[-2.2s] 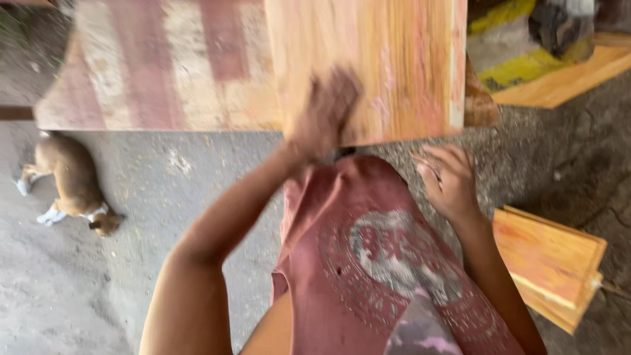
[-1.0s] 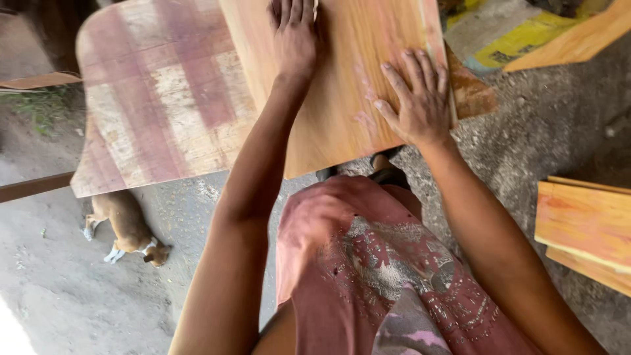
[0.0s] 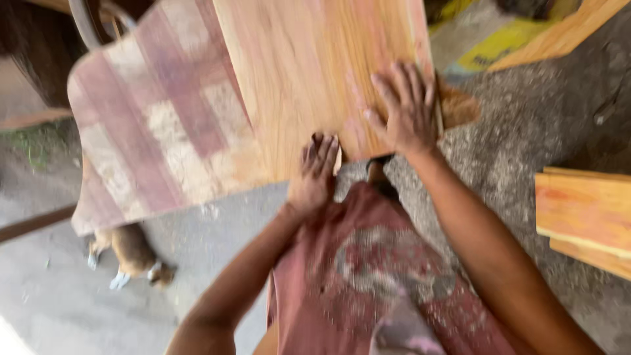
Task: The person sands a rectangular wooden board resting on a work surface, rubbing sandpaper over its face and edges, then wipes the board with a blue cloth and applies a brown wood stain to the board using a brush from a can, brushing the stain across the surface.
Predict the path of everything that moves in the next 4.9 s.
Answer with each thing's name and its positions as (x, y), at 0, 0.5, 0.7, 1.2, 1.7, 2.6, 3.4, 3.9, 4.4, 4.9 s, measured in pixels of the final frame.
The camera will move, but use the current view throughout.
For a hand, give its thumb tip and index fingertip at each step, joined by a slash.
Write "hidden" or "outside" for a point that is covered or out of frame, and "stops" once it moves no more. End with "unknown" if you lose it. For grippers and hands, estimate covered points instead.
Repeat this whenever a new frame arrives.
rectangular wooden board: (327, 64) (340, 77) (339, 71) (334, 61) (336, 77) (327, 56) (328, 75) (332, 81) (334, 98) (335, 75)
small folded piece of sandpaper: (325, 153) (318, 90) (314, 46) (317, 93) (316, 87) outside hidden hidden (338, 92) (351, 153)
left hand: (329, 153)/(334, 127) (327, 94)/(327, 65) (321, 61)/(319, 29) (320, 87)/(319, 54) (325, 90)/(323, 57) outside unknown
right hand: (368, 112)/(379, 74) (368, 109)/(380, 73) (369, 110)/(381, 74) (367, 113)/(380, 77) (364, 114)/(375, 79) (362, 116)/(376, 78) (360, 118)/(372, 80) (365, 110)/(377, 75) (379, 102)/(380, 74) (384, 102)/(384, 74)

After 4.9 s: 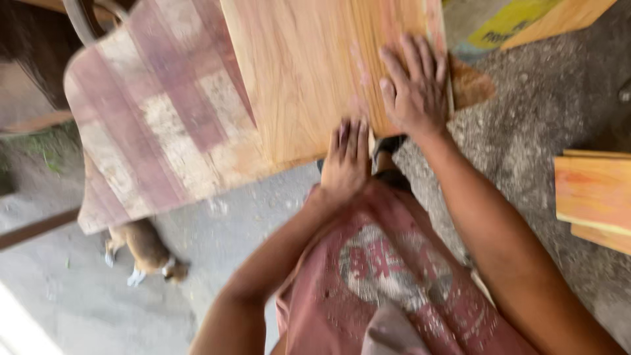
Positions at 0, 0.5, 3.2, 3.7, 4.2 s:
rectangular wooden board: (335, 54) (336, 69) (363, 75) (362, 74) hidden
small folded piece of sandpaper: (355, 138) (352, 71) (333, 119) (379, 45) (387, 86)
left hand: (365, 127)/(361, 97) (372, 88)/(359, 60) (282, 99)/(275, 110) (287, 97)/(268, 102) unknown
right hand: (388, 81)/(388, 50) (390, 72)/(387, 45) (346, 152)/(331, 140) (371, 103)/(362, 89) (372, 101)/(368, 98)

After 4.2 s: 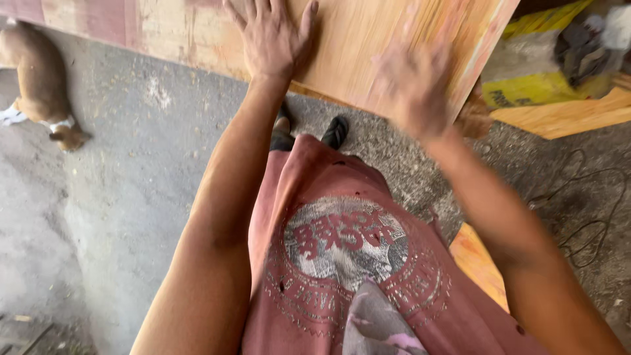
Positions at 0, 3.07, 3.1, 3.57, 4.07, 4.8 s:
rectangular wooden board: hidden hidden hidden (395, 21) (405, 4) outside
small folded piece of sandpaper: (409, 67) (393, 80) (394, 77) (418, 17) (382, 87) hidden
right hand: (388, 72)/(386, 67) (375, 86)/(374, 71) (375, 81)/(373, 67) (392, 45)/(382, 37) (381, 78)/(370, 75) unknown

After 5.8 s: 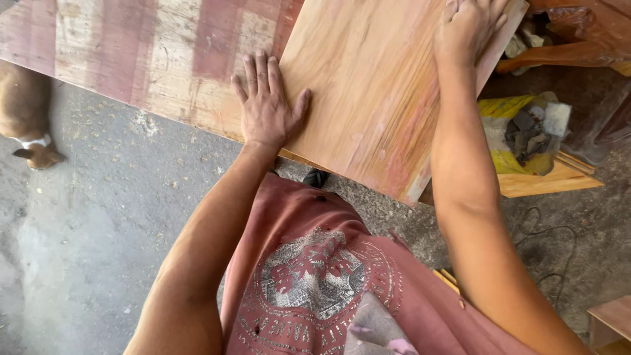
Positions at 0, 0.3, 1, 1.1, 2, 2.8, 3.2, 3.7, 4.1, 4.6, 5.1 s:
rectangular wooden board: (389, 74) (387, 80) (390, 74) (388, 78) (363, 96) (368, 115) (361, 122) (365, 110) stops
small folded piece of sandpaper: (471, 8) (464, 25) (449, 62) (477, 14) (402, 189) (315, 201) (423, 150) (402, 149) (439, 146) (397, 162) (480, 146)
left hand: (307, 89)/(267, 56) (307, 90)/(267, 58) (307, 93)/(267, 59) (305, 91)/(265, 58) (303, 90)/(264, 46) (321, 104)/(308, 57) (321, 94)/(310, 48) (290, 100)/(296, 64) (296, 103)/(295, 65) (302, 105)/(297, 66) (305, 105)/(298, 64)
right hand: (445, 15)/(445, 9) (439, 6)/(442, 6) (438, 38)/(440, 26) (451, 20)/(452, 11) (391, 182)/(388, 192) (309, 199)/(313, 191) (396, 140)/(416, 131) (396, 140)/(414, 125) (413, 144)/(430, 133) (409, 152)/(411, 141) (453, 148)/(456, 137)

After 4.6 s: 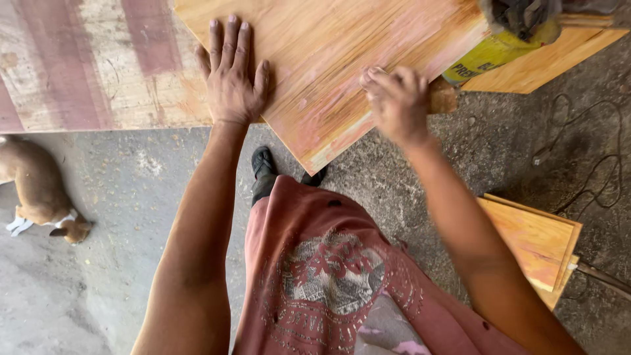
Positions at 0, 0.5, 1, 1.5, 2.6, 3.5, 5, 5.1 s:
small folded piece of sandpaper: (386, 84) (468, 26) (370, 104) (394, 77) (348, 108) (344, 111) (438, 18) outside
right hand: (395, 67)/(391, 54) (440, 42)/(438, 29) (389, 88)/(378, 80) (398, 70)/(386, 56) (365, 96)/(357, 84) (360, 98)/(351, 86) (420, 23)/(407, 19) (428, 13)/(417, 6)

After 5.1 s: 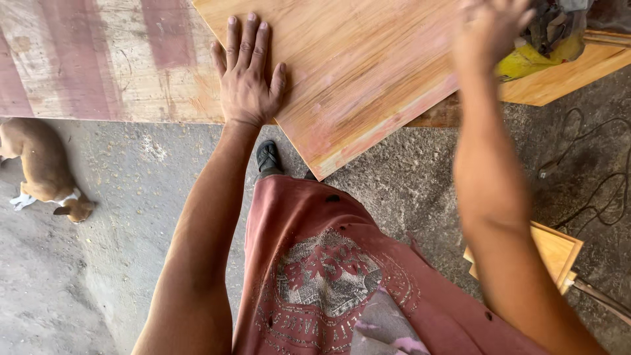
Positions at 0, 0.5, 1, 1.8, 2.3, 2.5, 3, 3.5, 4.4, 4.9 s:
rectangular wooden board: (347, 51) (352, 48) (354, 58) (345, 65) (350, 47) (358, 35) (357, 34) (357, 36) (351, 44) (350, 45)
small folded piece of sandpaper: (491, 10) (344, 76) (342, 111) (399, 76) (376, 164) (324, 174) (366, 147) (380, 135) (329, 175) (371, 153)
left hand: (282, 63)/(262, 23) (284, 62)/(262, 22) (282, 63)/(262, 23) (285, 67)/(267, 28) (331, 87)/(338, 43) (346, 97)/(356, 40) (345, 96)/(355, 37) (341, 99)/(349, 38) (339, 102)/(346, 41) (338, 102)/(345, 42)
right hand: (452, 23)/(441, 14) (354, 61)/(344, 58) (330, 112)/(322, 112) (372, 73)/(370, 67) (345, 161)/(356, 152) (328, 154)/(343, 142) (346, 138)/(359, 130) (361, 127)/(376, 119) (322, 163)/(333, 149) (368, 128)/(391, 119)

